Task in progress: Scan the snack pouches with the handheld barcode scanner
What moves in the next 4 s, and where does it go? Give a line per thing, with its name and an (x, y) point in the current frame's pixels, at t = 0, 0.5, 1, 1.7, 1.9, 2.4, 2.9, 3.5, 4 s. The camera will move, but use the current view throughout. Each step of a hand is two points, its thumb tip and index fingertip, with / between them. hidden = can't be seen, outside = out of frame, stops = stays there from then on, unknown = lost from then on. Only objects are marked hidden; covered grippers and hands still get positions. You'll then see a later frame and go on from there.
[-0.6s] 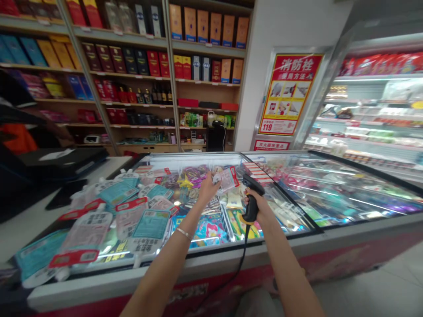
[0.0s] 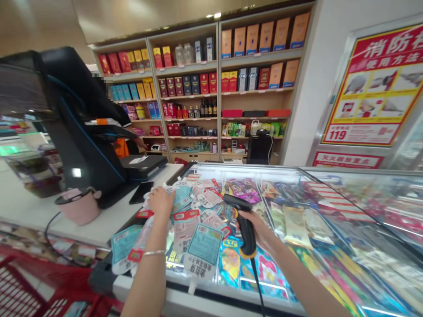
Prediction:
black and yellow barcode scanner: (245, 225) (247, 226) (239, 229) (239, 230) (240, 231) (256, 222) (412, 284) outside (293, 214)
red and white spouted pouch: (152, 201) (165, 213) stops
teal and white spouted pouch: (182, 197) (183, 196) (192, 194) (190, 193) (191, 192) (202, 196) (306, 239) (333, 241) (334, 244)
left hand: (173, 188)/(162, 188) (181, 184)/(175, 180) (185, 181)/(180, 180) (184, 181)/(179, 179) (184, 181)/(179, 179) (195, 187)/(191, 181) (291, 219)/(298, 217) (338, 253)/(328, 232) (192, 189)/(190, 183)
right hand: (237, 210)/(236, 214) (240, 212)/(238, 218) (229, 228)/(232, 222) (231, 229)/(233, 224) (230, 229)/(233, 223) (249, 212)/(246, 213) (400, 258)/(384, 263) (410, 264)/(400, 265) (292, 201)/(280, 206)

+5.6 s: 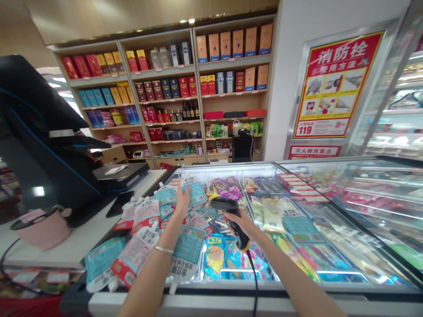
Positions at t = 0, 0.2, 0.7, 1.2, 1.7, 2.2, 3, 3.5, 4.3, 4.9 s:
black and yellow barcode scanner: (234, 220) (233, 220) (255, 213) (352, 245) (355, 247) (298, 235) (224, 219) (224, 220) (224, 219) (314, 226)
teal and white spouted pouch: (194, 192) (194, 191) (240, 207) (305, 230) (315, 234) (296, 235) stops
teal and white spouted pouch: (165, 195) (165, 195) (165, 195) (165, 195) (165, 195) (165, 195) (170, 190) (172, 189) (179, 184) (239, 198)
right hand: (225, 213)/(223, 214) (225, 212)/(224, 214) (248, 203)/(245, 207) (346, 229)/(338, 231) (350, 231)/(345, 236) unknown

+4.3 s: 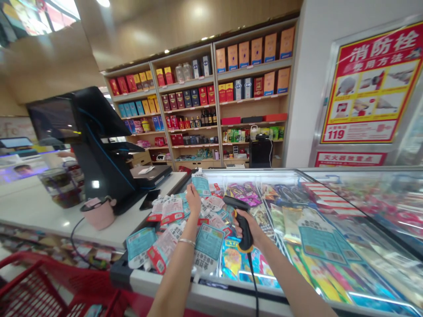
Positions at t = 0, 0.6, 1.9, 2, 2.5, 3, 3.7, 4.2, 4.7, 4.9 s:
black and yellow barcode scanner: (243, 221) (341, 238) (336, 246) (312, 238) (219, 228) (225, 226) (221, 232) (221, 231) (224, 226) (254, 232)
red and white spouted pouch: (172, 210) (172, 210) (172, 210) (172, 210) (172, 210) (178, 202) (188, 199) (188, 200) (197, 200) (201, 200)
teal and white spouted pouch: (200, 185) (257, 201) (293, 228) stops
left hand: (193, 186)/(196, 187) (247, 196)/(251, 200) (236, 198)/(232, 195) (210, 194)/(205, 191) (182, 210)/(168, 204) (181, 202)/(171, 198) (188, 196)/(180, 194) (187, 197)/(179, 192) unknown
right hand: (236, 209)/(235, 216) (330, 223)/(326, 223) (326, 232)/(324, 235) (301, 224)/(300, 227) (211, 216)/(212, 222) (220, 216)/(218, 222) (214, 221)/(214, 228) (214, 220)/(215, 228) (219, 217)/(217, 222) (246, 219)/(244, 221)

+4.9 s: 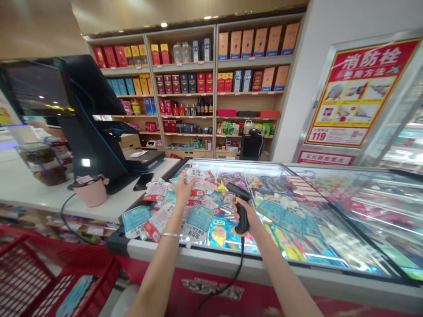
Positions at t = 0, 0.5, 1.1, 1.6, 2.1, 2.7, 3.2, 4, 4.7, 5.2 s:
black and yellow barcode scanner: (241, 209) (342, 237) (339, 241) (310, 221) (221, 197) (216, 206) (215, 209) (214, 210) (320, 225) (340, 238)
red and white spouted pouch: (196, 182) (268, 204) (278, 214) (273, 214) (273, 214) (273, 214) (273, 214) (273, 214) (273, 214) hidden
teal and white spouted pouch: hidden (183, 189) (183, 189) (183, 189) (183, 189) (179, 187) (181, 187) (182, 189) (251, 193) (294, 218)
left hand: (195, 179)/(189, 173) (267, 198)/(259, 190) (274, 210)/(275, 203) (231, 183)/(230, 176) (174, 182)/(162, 184) (168, 180)/(169, 181) (171, 175)/(172, 179) (173, 176)/(174, 180) (236, 177)/(237, 181) (278, 206)/(276, 199)
right hand: (236, 198)/(233, 201) (336, 223)/(333, 226) (332, 226)/(330, 229) (303, 210)/(301, 212) (218, 189)/(217, 192) (211, 198)/(209, 203) (208, 201)/(208, 206) (208, 202)/(210, 208) (313, 212)/(310, 214) (335, 225)/(332, 228)

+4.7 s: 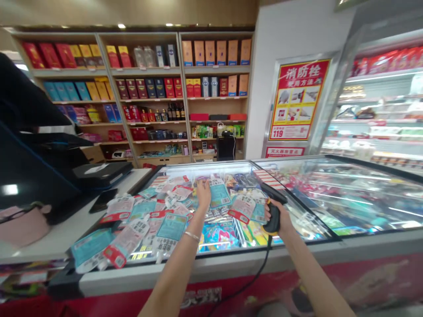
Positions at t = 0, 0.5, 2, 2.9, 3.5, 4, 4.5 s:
black and yellow barcode scanner: (274, 210) (291, 217) (194, 203) (193, 209) (189, 213) (189, 214) (213, 204)
teal and white spouted pouch: (219, 193) (258, 208) (232, 205) stops
teal and white spouted pouch: (143, 208) (143, 208) (143, 208) (143, 199) (142, 192) (148, 192) hidden
left hand: (206, 180)/(208, 183) (246, 200)/(245, 194) (148, 198)/(135, 199) unknown
right hand: (268, 200)/(267, 202) (287, 207)/(285, 210) (189, 195)/(191, 200) (187, 202)/(188, 207) (183, 207)/(185, 212) (182, 209)/(184, 213) (209, 196)/(205, 197)

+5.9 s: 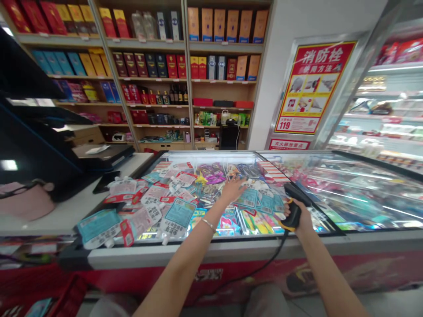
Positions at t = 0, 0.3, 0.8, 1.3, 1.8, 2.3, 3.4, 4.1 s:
black and yellow barcode scanner: (295, 209) (267, 190) (198, 193) (198, 197) (199, 195) (200, 194) (263, 193) (295, 205)
teal and white spouted pouch: (248, 195) (232, 203) (232, 203) (232, 203) (232, 203) (232, 203) (232, 203) hidden
red and white spouted pouch: hidden hidden (160, 192) (161, 188) (168, 179) (169, 178) (216, 184) (247, 197)
left hand: (245, 186)/(245, 179) (193, 167)/(194, 161) (155, 180)/(149, 185) (162, 188)/(158, 188) (168, 174)/(168, 173) (170, 175)/(170, 172) (211, 175)/(210, 173) (253, 194)/(247, 183)
right hand: (291, 199)/(288, 199) (264, 183)/(261, 183) (195, 184)/(195, 188) (193, 190)/(193, 193) (193, 190)/(194, 192) (195, 190)/(196, 192) (260, 188)/(260, 187) (292, 198)/(293, 200)

